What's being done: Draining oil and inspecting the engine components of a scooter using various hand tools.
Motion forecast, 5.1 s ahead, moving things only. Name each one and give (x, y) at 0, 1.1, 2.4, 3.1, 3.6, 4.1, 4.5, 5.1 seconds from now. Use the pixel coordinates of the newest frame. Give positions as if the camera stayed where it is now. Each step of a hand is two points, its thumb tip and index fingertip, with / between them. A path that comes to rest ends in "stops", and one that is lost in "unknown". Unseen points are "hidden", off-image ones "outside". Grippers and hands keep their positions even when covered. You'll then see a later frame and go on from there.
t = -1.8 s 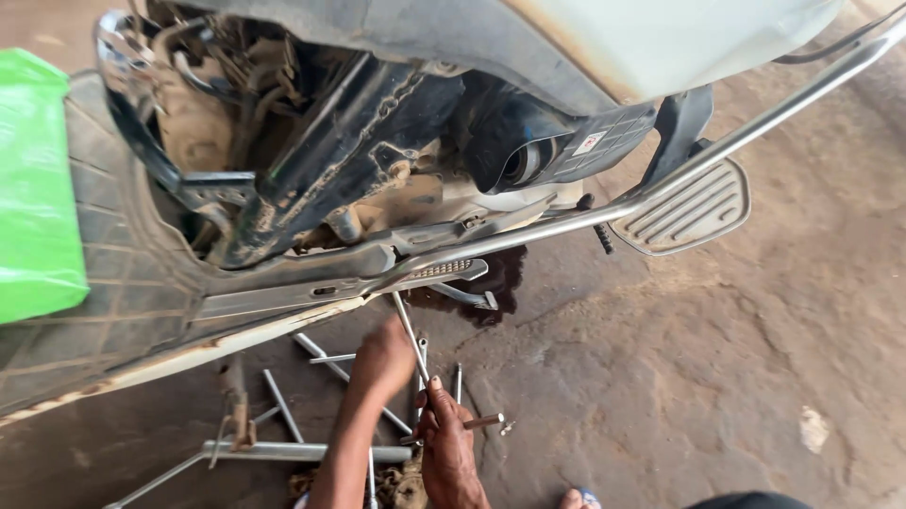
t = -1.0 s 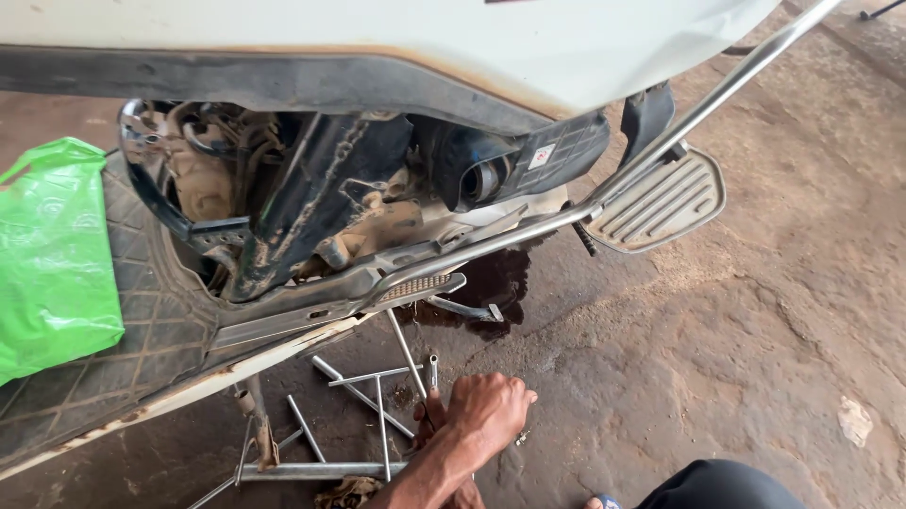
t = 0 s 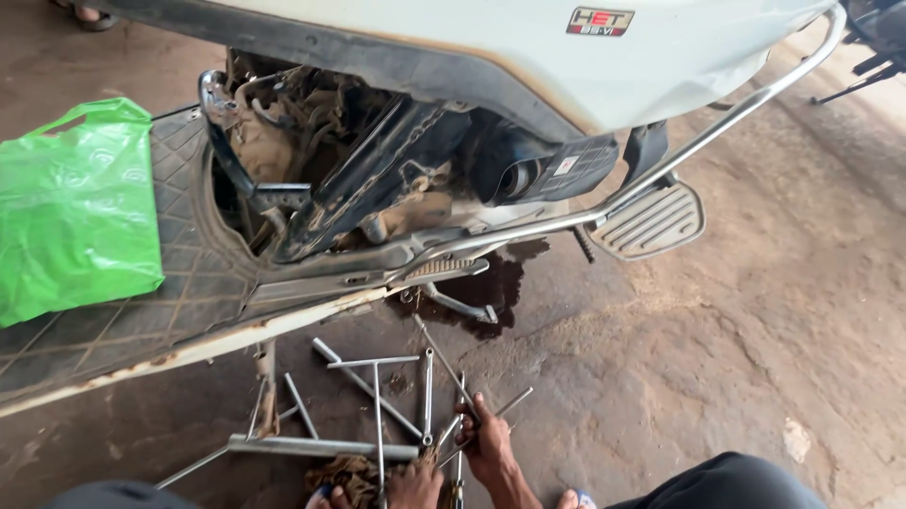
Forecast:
dirty brown rag: (354, 478) (468, 350) (390, 349) (135, 277) (248, 316) hidden hidden hidden
left hand: (439, 484)/(436, 475) (471, 341)/(457, 326) (447, 322)/(452, 286) (168, 278)/(141, 273) (258, 342)/(241, 316) (80, 417)/(65, 415) (290, 477)/(280, 482) (210, 482)/(199, 493)
right hand: (479, 393)/(458, 408) (501, 327)/(447, 334) (469, 311)/(413, 324) (440, 384)/(432, 377) (422, 341)/(423, 314) (432, 350)/(432, 327) (435, 360)/(439, 340) (480, 366)/(485, 360)

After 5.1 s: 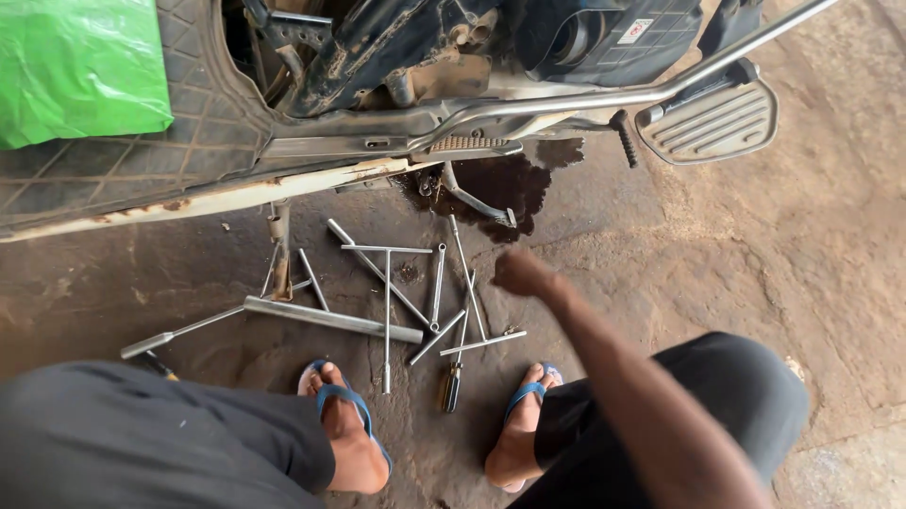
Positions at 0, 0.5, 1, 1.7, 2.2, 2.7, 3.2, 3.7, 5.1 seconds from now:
dirty brown rag: hidden (344, 280) (407, 175) (471, 136) (451, 222) (475, 171) (472, 112) (457, 103) (472, 124)
long screwdriver with dark handle: (460, 351) (462, 371) (463, 364) (627, 295) (717, 264) (612, 216) (594, 138) (609, 95) (587, 100)
left hand: (218, 356)/(208, 365) (317, 277)/(302, 247) (384, 134)/(385, 142) (456, 151)/(467, 137) (457, 141)/(453, 132) (478, 182)/(491, 139) (473, 170)/(465, 126) (454, 170)/(456, 169) (455, 193)/(463, 192)
right hand: (493, 290)/(500, 285) (447, 393)/(462, 393) (447, 376)/(452, 383) (510, 334)/(509, 314) (552, 355)/(554, 326) (491, 267)/(497, 248) (484, 217)/(492, 196) (482, 168)/(464, 169) (477, 184)/(486, 191)

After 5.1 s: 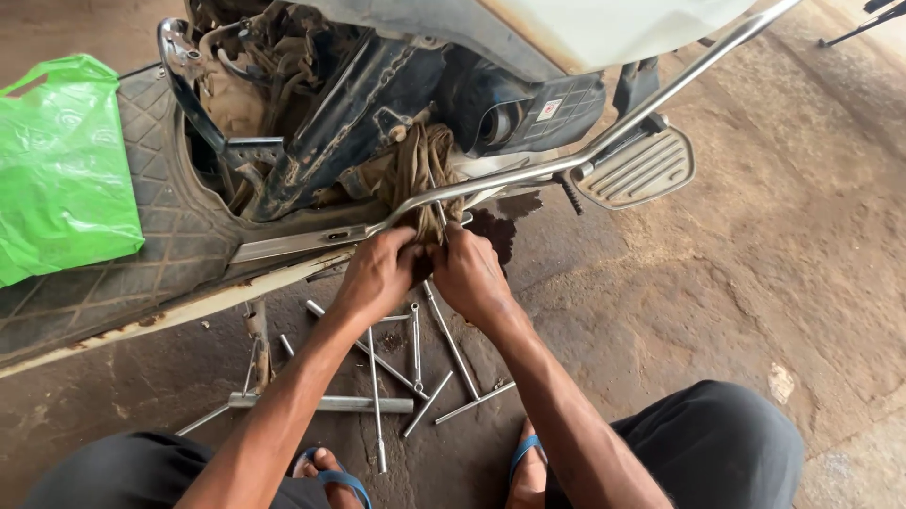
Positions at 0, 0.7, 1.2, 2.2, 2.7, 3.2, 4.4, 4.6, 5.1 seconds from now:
dirty brown rag: (422, 187) (415, 188) (412, 216) (412, 194) (408, 177) (421, 244) (183, 368) (387, 347) (394, 377)
long screwdriver with dark handle: (443, 223) (438, 227) (442, 272) (454, 249) (443, 206) (483, 279) (458, 365) (471, 426) (450, 326)
left hand: (416, 251)/(423, 248) (423, 269)/(421, 267) (417, 313)/(431, 314) (422, 268)/(413, 262) (415, 261)/(411, 266) (439, 336)/(438, 318) (389, 305)/(396, 318) (482, 392)/(482, 397) (416, 365)/(426, 331)
right hand: (431, 243)/(441, 246) (434, 249)/(440, 250) (440, 298)/(439, 297) (441, 275)/(446, 259) (446, 234)/(451, 231) (479, 313)/(489, 307) (461, 353)/(453, 387) (482, 382)/(456, 393) (434, 327)/(421, 326)

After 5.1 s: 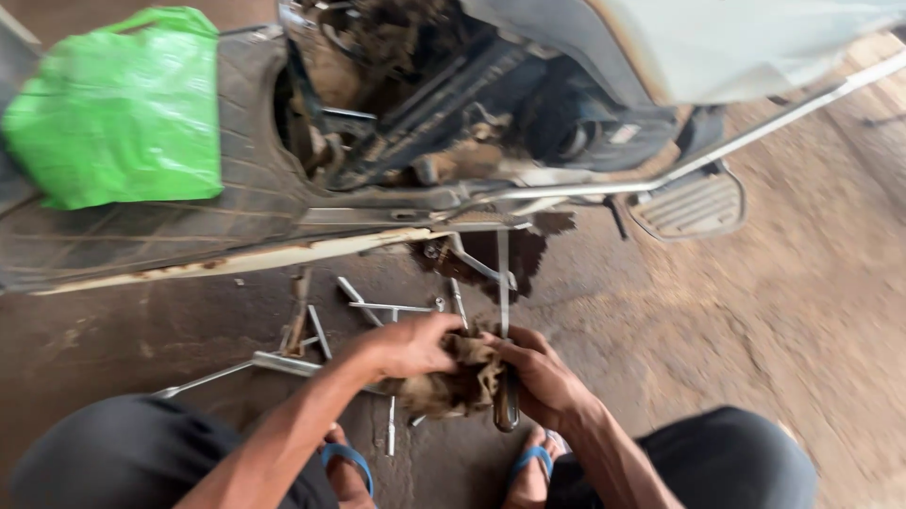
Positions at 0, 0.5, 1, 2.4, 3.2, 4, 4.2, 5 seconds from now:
dirty brown rag: (450, 379) (340, 295) outside outside hidden hidden hidden hidden
long screwdriver with dark handle: (504, 339) (473, 395) (440, 390) (427, 388) hidden (390, 386) stops
left hand: (465, 371)/(474, 341) (337, 276)/(338, 263) (16, 485)/outside (301, 264)/(301, 272) (320, 183)/(321, 180) (321, 180)/(324, 181) (322, 180)/(325, 183) (313, 182)/(319, 178)
right hand: (491, 337)/(473, 335) (456, 403)/(462, 409) (451, 424)/(461, 416) (459, 400)/(453, 384) (432, 364)/(431, 355) (429, 379)/(434, 378) (427, 381)/(433, 380) (444, 363)/(440, 356)

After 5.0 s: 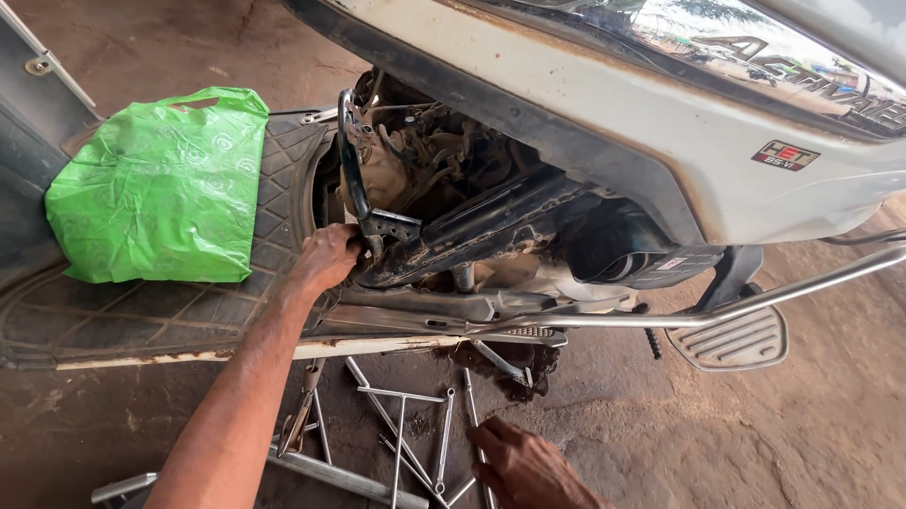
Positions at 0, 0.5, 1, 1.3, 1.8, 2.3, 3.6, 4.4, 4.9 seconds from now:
left hand: (354, 244)/(360, 239) (401, 186)/(398, 182) (405, 203)/(407, 180) (401, 209)/(412, 186) (425, 218)/(414, 186) (421, 214)/(420, 192) (414, 226)/(406, 191) (414, 218)/(408, 184) (420, 206)/(410, 180)
right hand: (475, 458)/(470, 448) (469, 393)/(464, 367) (445, 187)/(428, 157) (447, 185)/(427, 156) (434, 185)/(431, 175) (430, 188)/(427, 177) (421, 184)/(420, 178) (477, 260)/(486, 228) (496, 274)/(509, 284)

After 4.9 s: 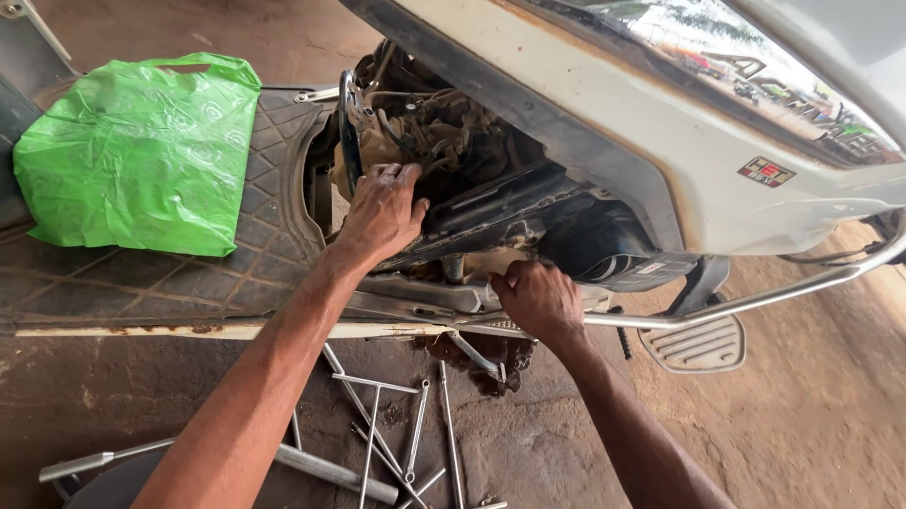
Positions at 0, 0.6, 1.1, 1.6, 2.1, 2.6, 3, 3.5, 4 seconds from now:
left hand: (423, 203)/(415, 176) (448, 140)/(448, 129) (477, 161)/(462, 131) (457, 163)/(456, 119) (389, 112)/(402, 96) (400, 116)/(411, 96) (398, 112)/(414, 101) (405, 99)/(409, 104) (401, 102)/(404, 117)

